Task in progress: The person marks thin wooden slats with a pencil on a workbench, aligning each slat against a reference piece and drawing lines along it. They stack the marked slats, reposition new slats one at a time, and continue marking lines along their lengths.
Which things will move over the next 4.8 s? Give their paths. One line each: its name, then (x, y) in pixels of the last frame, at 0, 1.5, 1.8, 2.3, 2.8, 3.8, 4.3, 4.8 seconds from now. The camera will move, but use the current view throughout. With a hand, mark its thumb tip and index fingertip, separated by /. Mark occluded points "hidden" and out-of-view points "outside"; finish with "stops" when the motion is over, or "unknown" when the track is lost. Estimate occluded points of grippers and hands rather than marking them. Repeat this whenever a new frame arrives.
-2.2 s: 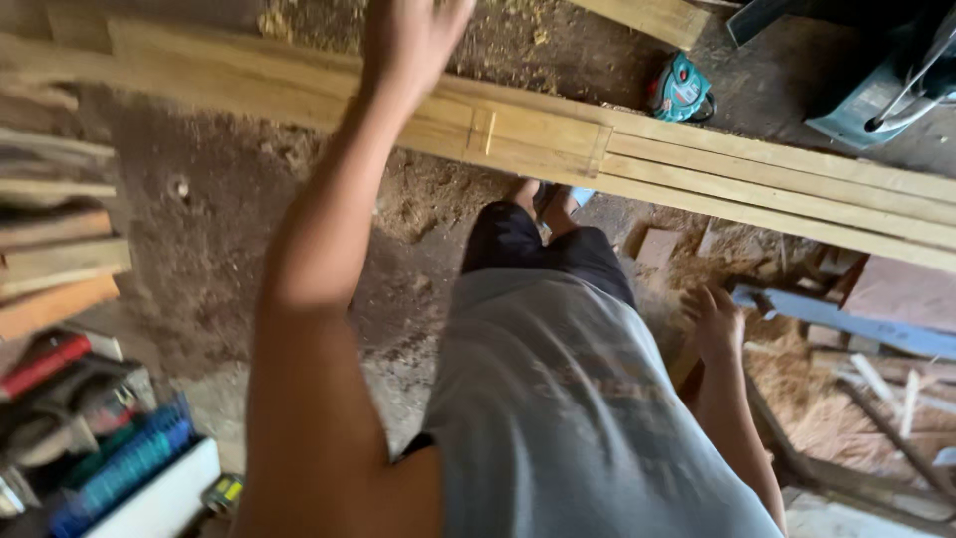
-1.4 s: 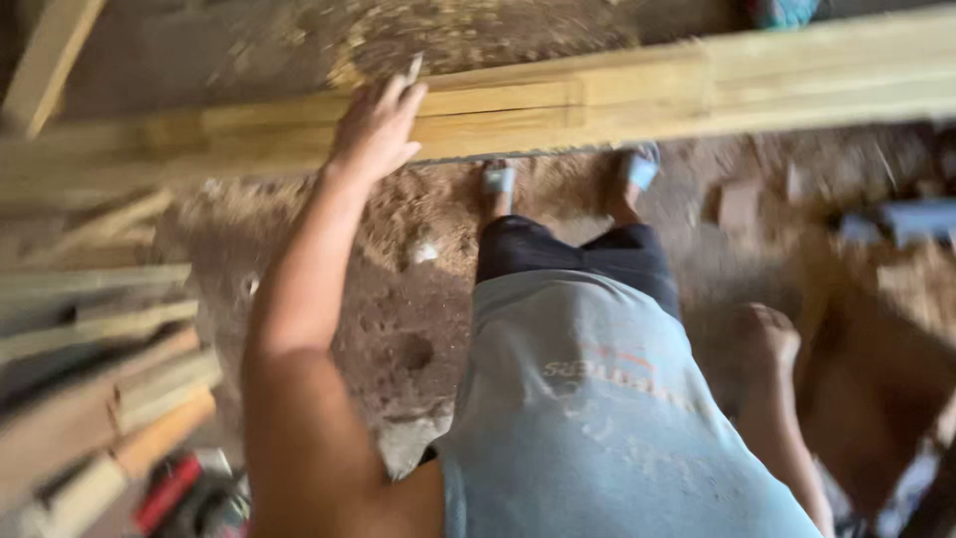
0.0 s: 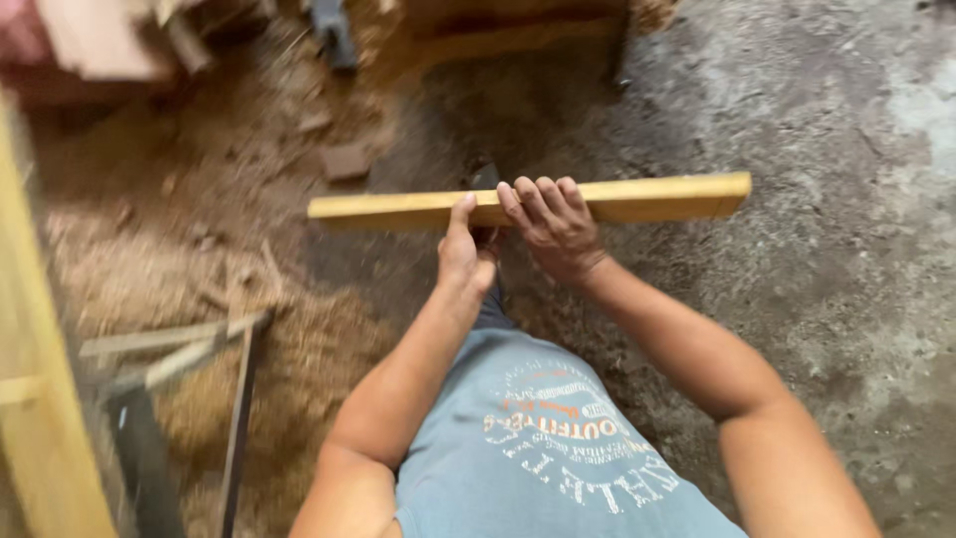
yellow wooden slat: (530, 200) outside outside outside outside outside outside outside
yellow wooden slat: (530, 218) outside stops
left hand: (467, 199)/(474, 197) outside outside outside outside outside outside outside
right hand: (523, 218)/(504, 182) outside outside outside outside outside outside outside

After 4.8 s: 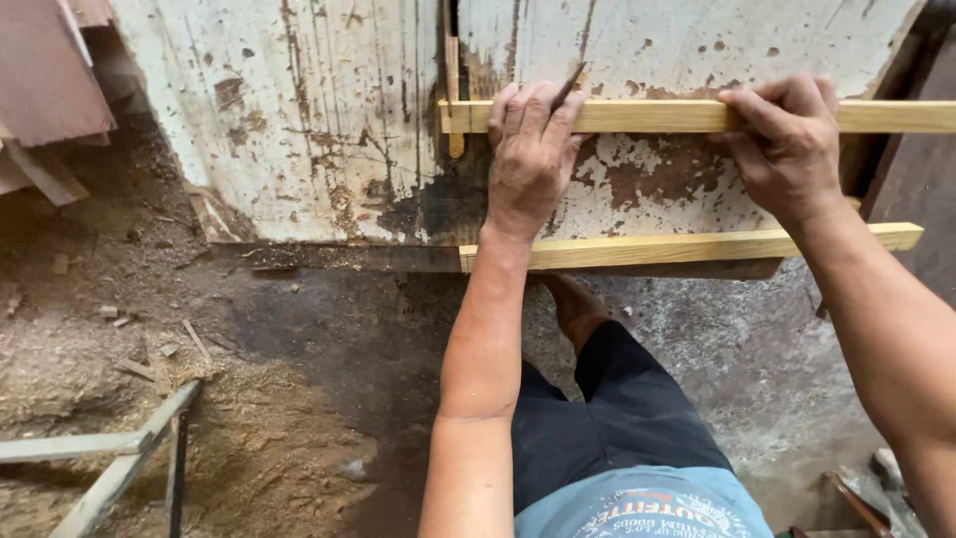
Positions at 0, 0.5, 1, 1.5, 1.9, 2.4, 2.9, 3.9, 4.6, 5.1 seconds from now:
yellow wooden slat: (702, 117) (681, 109) (637, 136) (769, 120) (706, 114) stops
yellow wooden slat: (690, 247) (690, 247) (690, 247) (677, 241) (684, 180) (696, 115) (700, 106) (701, 102) (703, 89) (698, 92)
pencil: (568, 85) (577, 73) (595, 52) (618, 219) (601, 163) (599, 95) (609, 85) (609, 79) (616, 62) (620, 67)
left hand: (580, 132)/(577, 89) (590, 121)/(587, 80) (587, 85)/(590, 66) (622, 243)/(611, 222) (611, 187)/(603, 163) (607, 132)/(599, 103) (616, 130)/(608, 98) (614, 124)/(609, 93) (618, 111)/(610, 81) (615, 95)/(611, 83)
right hand: (733, 133)/(730, 112) (741, 126)/(739, 102) (751, 114)/(745, 92) (862, 119)/(863, 105) (735, 239)/(743, 178) (763, 151)/(755, 124) (769, 144)/(763, 119) (779, 136)/(767, 111) (778, 127)/(770, 101) (762, 129)/(762, 104)

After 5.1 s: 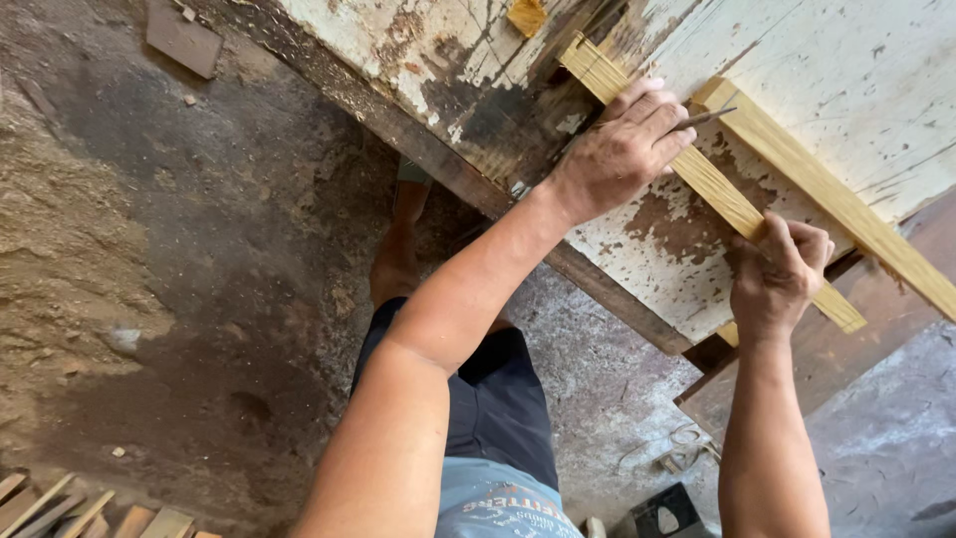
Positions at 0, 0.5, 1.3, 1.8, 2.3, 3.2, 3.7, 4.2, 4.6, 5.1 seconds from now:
yellow wooden slat: (713, 185) (706, 193) (713, 187) (709, 184) (713, 177) (710, 180) (716, 171) (725, 166) (659, 273) (739, 278)
pencil: (704, 118) (692, 127) (706, 117) (703, 117) (714, 111) (712, 113) (722, 106) (735, 96) outside (353, 179)
left hand: (681, 139)/(688, 126) (669, 157)/(682, 138) (677, 144)/(690, 129) (675, 142)/(689, 128) (681, 140)/(695, 124) (689, 137)/(695, 122) (684, 133)/(702, 115) (689, 127)/(713, 106) (503, 41)/(459, 22) (380, 210)/(377, 202)
right hand: (743, 243)/(761, 224) (734, 248)/(755, 227) (741, 243)/(761, 221) (743, 247)/(759, 224) (748, 243)/(765, 222) (742, 237)/(755, 225) (749, 245)/(768, 220) (758, 244)/(772, 221) (676, 307)/(693, 283) (779, 312)/(780, 301)

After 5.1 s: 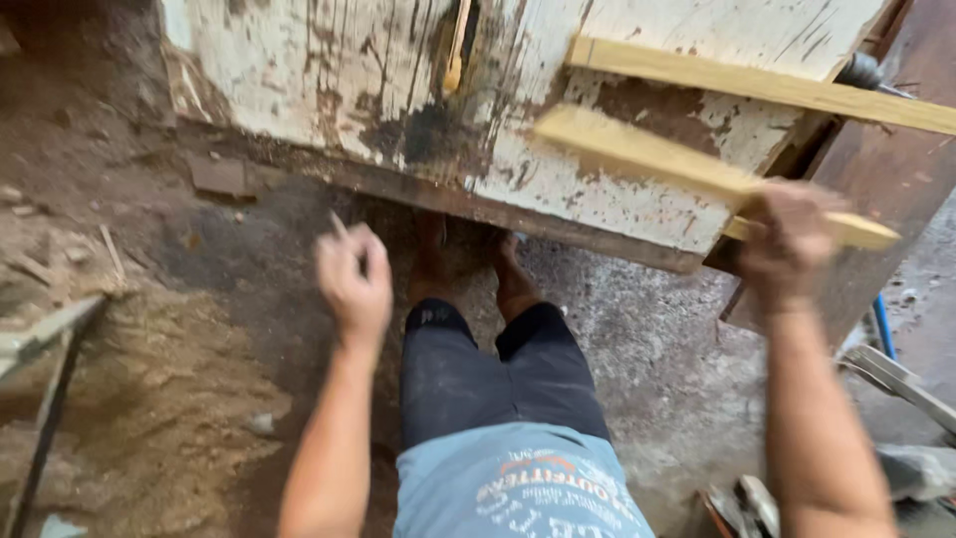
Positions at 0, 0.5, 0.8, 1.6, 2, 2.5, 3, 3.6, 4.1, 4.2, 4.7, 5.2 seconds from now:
yellow wooden slat: (717, 178) (794, 97) (802, 134) (636, 169) (658, 144) (651, 125) (653, 118) (656, 111) (657, 110) (657, 112) (659, 108) (662, 100)
pencil: (341, 229) (461, 302) (554, 267) (580, 139) (576, 102) (584, 76) (586, 71) (589, 62) (589, 63) (588, 65) (589, 59) (597, 45)
left hand: (371, 244)/(366, 239) (482, 319)/(482, 308) (572, 295)/(572, 281) (580, 161)/(579, 130) (586, 142)/(579, 99) (587, 129)/(579, 82) (591, 121)/(582, 76) (593, 113)/(583, 69) (594, 111)/(583, 69) (594, 113)/(582, 70) (594, 111)/(585, 67) (598, 101)/(591, 56)

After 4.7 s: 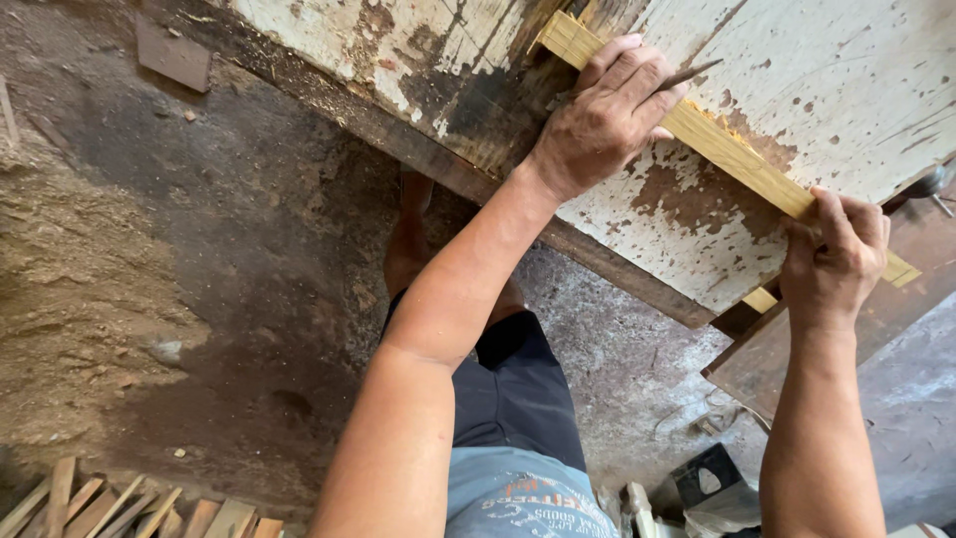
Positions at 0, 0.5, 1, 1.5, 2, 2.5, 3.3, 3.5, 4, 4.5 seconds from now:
yellow wooden slat: outside outside outside outside outside outside (626, 255) (615, 248) (596, 241) (598, 243)
yellow wooden slat: (729, 151) (736, 143) (743, 136) (746, 125) outside outside (624, 220) (618, 212) (609, 218) (611, 218)
pencil: (687, 75) (703, 62) (712, 53) (727, 39) (642, 310) (615, 317) (415, 187) (426, 185) (394, 168) (398, 163)
left hand: (667, 134)/(682, 83) (676, 124)/(693, 72) (684, 119)/(700, 65) (700, 102)/(707, 57) (644, 338)/(659, 313) (619, 348)/(624, 325) (468, 203)/(442, 172) (466, 197)/(443, 166) (446, 193)/(425, 164) (447, 189)/(429, 162)
right hand: (798, 237)/(815, 207) (806, 231)/(823, 199) (812, 229)/(831, 195) (823, 228)/(836, 193) outside outside (603, 270)/(602, 236) (604, 271)/(607, 236) (614, 266)/(607, 236) (614, 265)/(605, 235)

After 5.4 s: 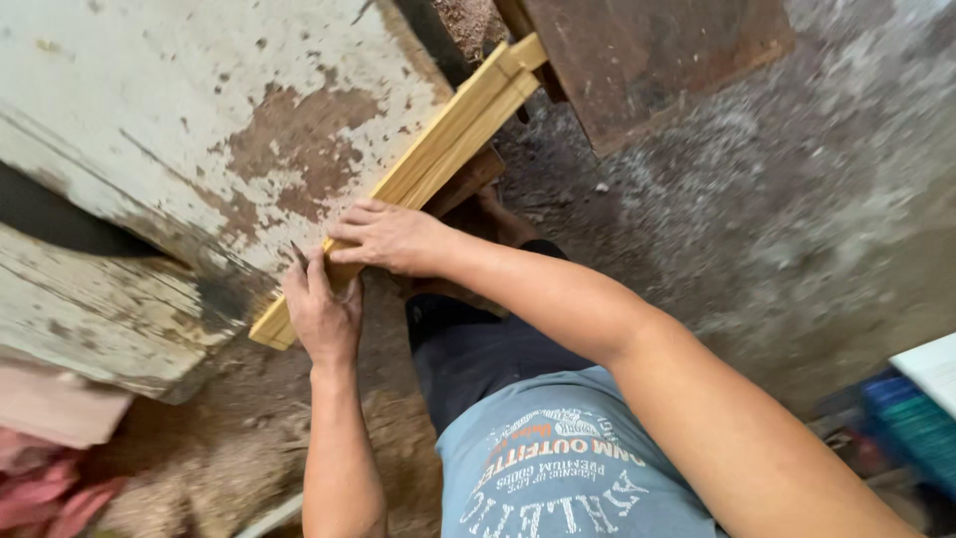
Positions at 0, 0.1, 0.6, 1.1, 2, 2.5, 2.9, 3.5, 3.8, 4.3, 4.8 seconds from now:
yellow wooden slat: (411, 205) (411, 201) (406, 191) (401, 112) outside (366, 219) (326, 200) (310, 132) (298, 137) (297, 132) (301, 122)
yellow wooden slat: (391, 187) (386, 182) (378, 180) (378, 112) outside outside hidden hidden hidden hidden hidden
pencil: (299, 256) (293, 254) (285, 260) hidden hidden (305, 239) (290, 217) (248, 143) (242, 136) stops
left hand: (353, 271)/(318, 246) (353, 272)/(316, 247) (352, 285)/(308, 255) (407, 176)/(362, 163) outside (346, 245)/(308, 229) (324, 227)/(286, 216) (303, 157)/(247, 155) (294, 152)/(242, 148) stops
right hand: (370, 260)/(337, 255) (359, 262)/(338, 258) (396, 229)/(375, 215) (374, 1)/outside (479, 100)/(472, 55) (307, 146)/(281, 105) (291, 21)/outside (400, 80)/(356, 76) (377, 87)/(330, 86) (390, 74)/(343, 73) (398, 62)/(352, 61)

